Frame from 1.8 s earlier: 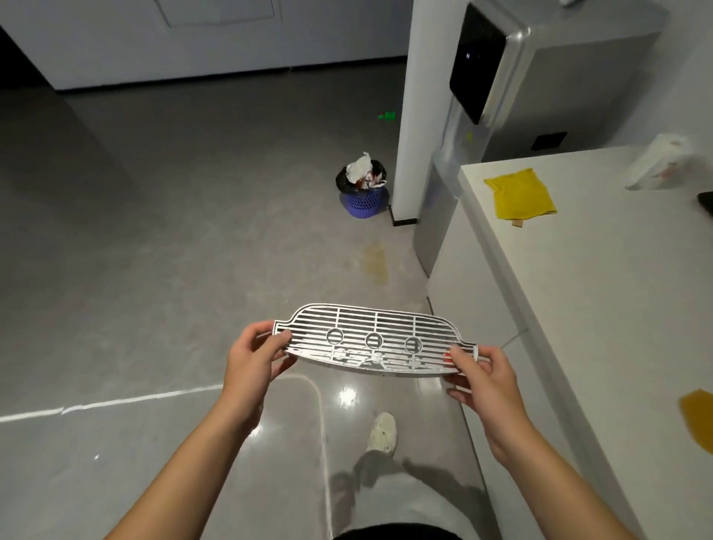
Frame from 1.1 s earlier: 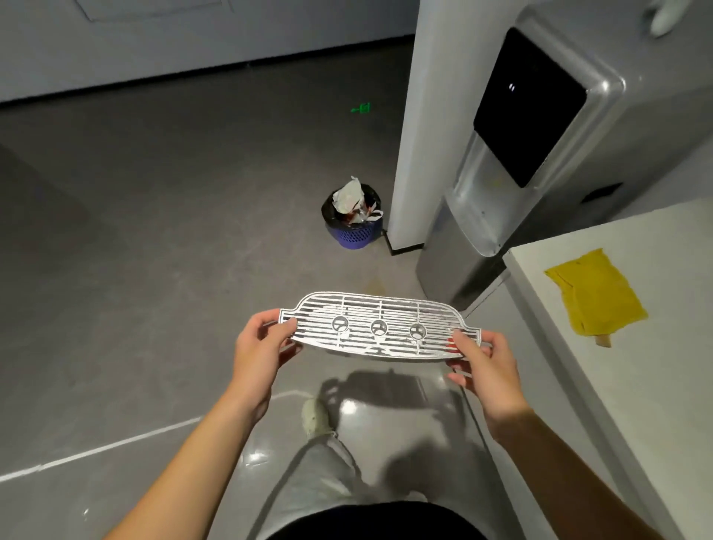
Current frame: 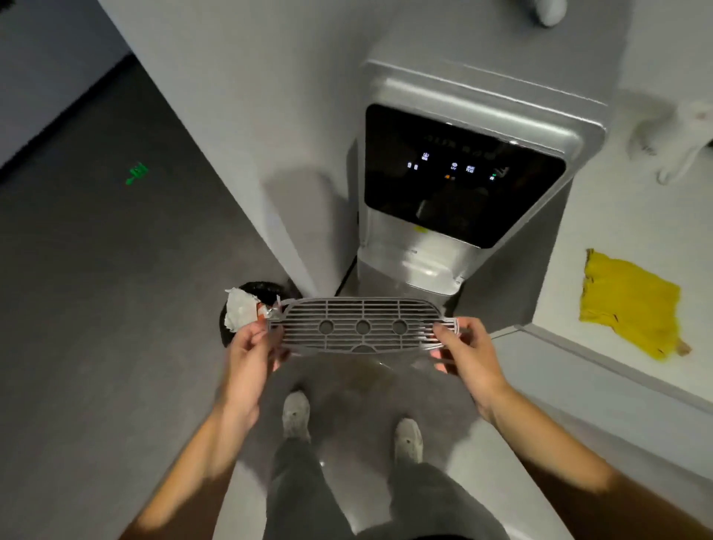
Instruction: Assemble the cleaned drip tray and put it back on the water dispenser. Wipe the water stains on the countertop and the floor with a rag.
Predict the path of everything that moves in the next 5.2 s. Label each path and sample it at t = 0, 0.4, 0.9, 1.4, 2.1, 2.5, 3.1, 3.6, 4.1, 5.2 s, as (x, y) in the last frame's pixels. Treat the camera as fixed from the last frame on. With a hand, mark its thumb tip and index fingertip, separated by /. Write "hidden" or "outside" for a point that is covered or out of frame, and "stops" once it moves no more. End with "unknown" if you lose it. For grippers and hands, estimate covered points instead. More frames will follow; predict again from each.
silver slotted drip tray: (363, 326) (375, 285) (407, 268) (410, 263) (409, 262) (410, 259) (410, 259) (410, 259) hidden hidden
yellow rag: (631, 303) (631, 303) (631, 303) (631, 303) (631, 303) (631, 303) (633, 314) outside outside outside
left hand: (282, 329)/(281, 327) (310, 265)/(313, 262) (358, 253)/(365, 252) (360, 247)/(361, 260) (365, 247)/(363, 249) (385, 263)/(385, 250) (542, 302)/(548, 278) (661, 328)/(666, 286) outside outside
right hand: (436, 325)/(443, 326) (433, 308)/(436, 313) (451, 285)/(453, 288) (454, 278)/(456, 279) (455, 277)/(455, 282) (474, 309)/(474, 305) (627, 330)/(618, 323) outside outside outside

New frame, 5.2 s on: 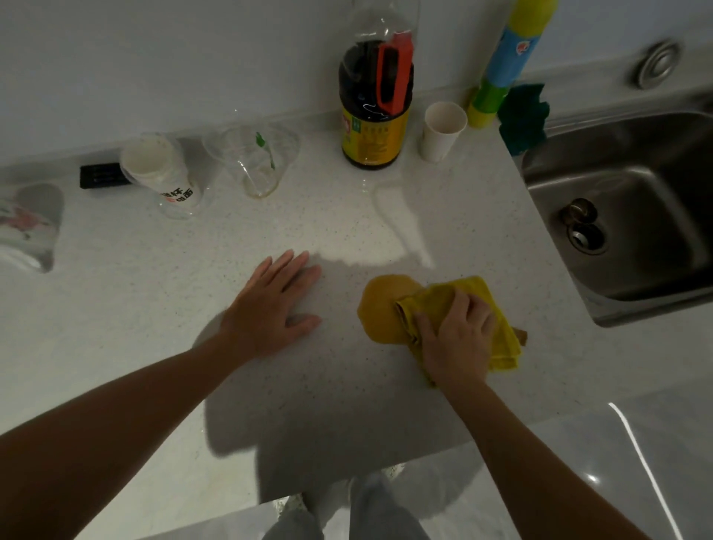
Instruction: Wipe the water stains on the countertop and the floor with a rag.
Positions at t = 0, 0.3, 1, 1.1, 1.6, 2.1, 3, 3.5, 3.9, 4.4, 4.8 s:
yellow rag: (459, 326) (466, 324) (436, 346) (431, 333) (411, 260) (377, 233) (378, 289) (361, 213) (347, 275) (396, 388) (366, 396)
left hand: (317, 315)/(313, 264) (315, 313)/(313, 264) (312, 312)/(308, 264) (308, 305)/(301, 260) (290, 299)/(291, 261) (295, 294)/(287, 262) (249, 332)/(243, 286) (248, 329)/(245, 286) (247, 329)/(243, 284) (242, 332)/(239, 288) (233, 326)/(219, 286)
right hand: (419, 314)/(457, 296) (415, 304)/(464, 288) (372, 334)/(437, 308) (366, 318)/(432, 293) (367, 295)/(375, 232) (367, 284)/(335, 219) (298, 290)/(361, 254) (313, 255)/(308, 194) (332, 328)/(299, 272) (321, 431)/(358, 364) (290, 384)/(368, 369)

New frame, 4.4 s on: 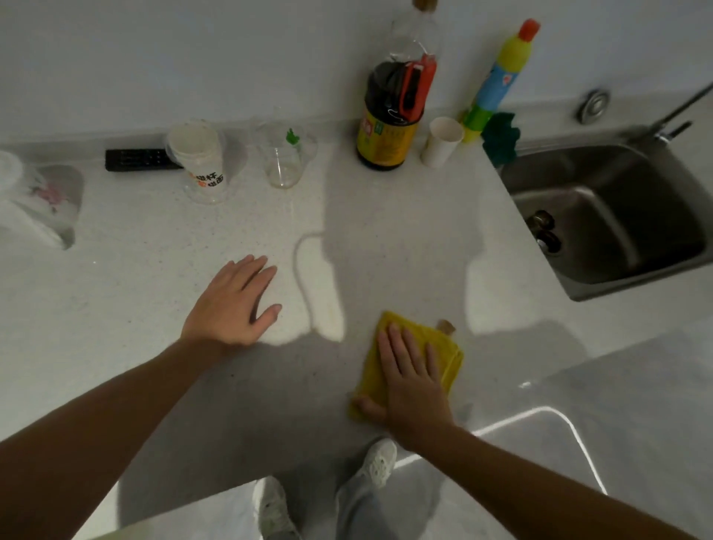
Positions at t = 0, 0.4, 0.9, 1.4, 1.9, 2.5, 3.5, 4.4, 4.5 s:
yellow rag: (408, 365) (378, 376) (389, 274) (376, 214) (399, 329) (416, 256) (133, 296) (164, 521) outside
left hand: (277, 303)/(270, 266) (269, 298)/(250, 264) (267, 300)/(251, 262) (269, 298)/(251, 263) (267, 297)/(250, 265) (272, 298)/(252, 263) (16, 432)/outside outside outside
right hand: (355, 393)/(384, 333) (326, 349)/(393, 337) (339, 251)/(398, 243) (355, 247)/(344, 203) (356, 361)/(366, 306) (374, 270)/(396, 227) (110, 353)/(88, 295) (158, 523)/(186, 500) outside

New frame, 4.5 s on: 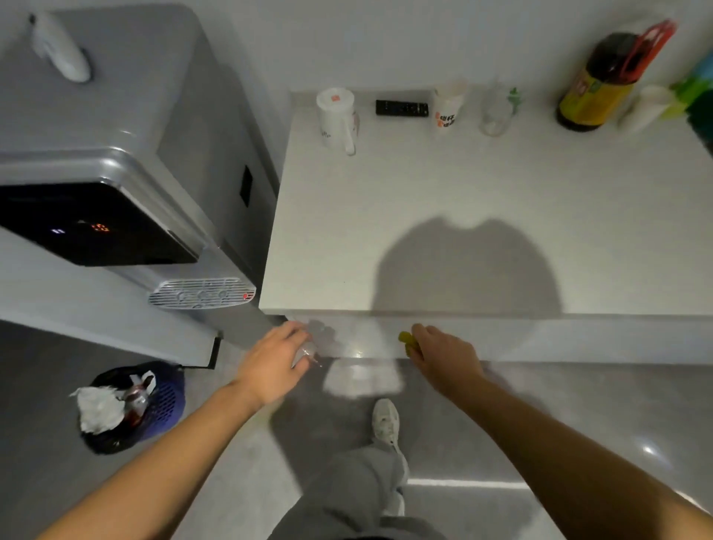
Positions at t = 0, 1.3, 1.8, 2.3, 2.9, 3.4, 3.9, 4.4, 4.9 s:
yellow rag: (408, 340) (237, 473) (274, 461) (296, 434) (278, 400) (282, 437) (265, 414) (242, 387) (255, 425)
left hand: (305, 360)/(309, 339) (180, 464)/(183, 456) (227, 440)/(222, 425) (231, 442)/(222, 410) (221, 451)/(222, 410) (219, 450)/(211, 412) (219, 451)/(211, 412) (209, 451)/(206, 415) (204, 460)/(201, 426)
right hand: (407, 342)/(417, 339) (239, 482)/(246, 479) (271, 451)/(280, 443) (279, 441)/(300, 420) (276, 424)/(273, 386) (264, 461)/(284, 429) (239, 416)/(273, 400) (245, 412)/(232, 378) (273, 449)/(245, 421)

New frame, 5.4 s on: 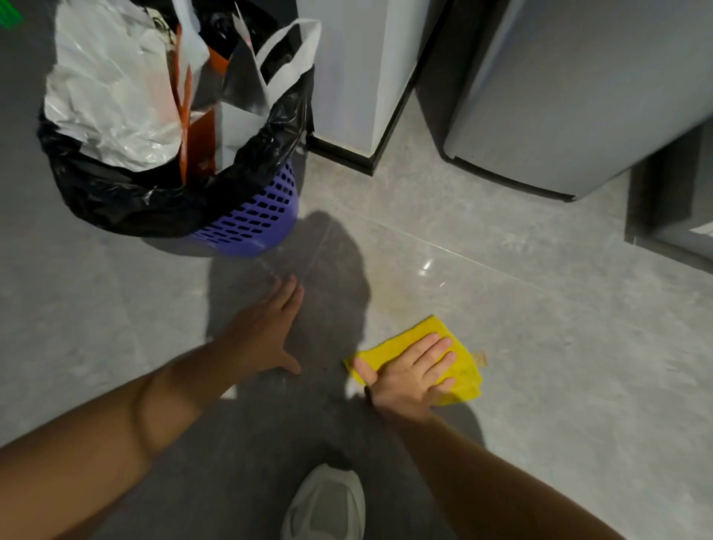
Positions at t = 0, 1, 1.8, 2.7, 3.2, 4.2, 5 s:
yellow rag: (419, 362) (439, 325) (485, 258) (474, 370) (472, 349) hidden hidden
left hand: (306, 374)/(300, 281) (311, 361)/(304, 276) (322, 356)/(308, 273) (349, 376)/(366, 294) (364, 375)/(383, 296) outside/(608, 491) unknown
right hand: (348, 350)/(425, 341) (464, 394)/(415, 314) (442, 298)/(473, 231) (483, 458)/(457, 356) (400, 334)/(479, 323) unknown

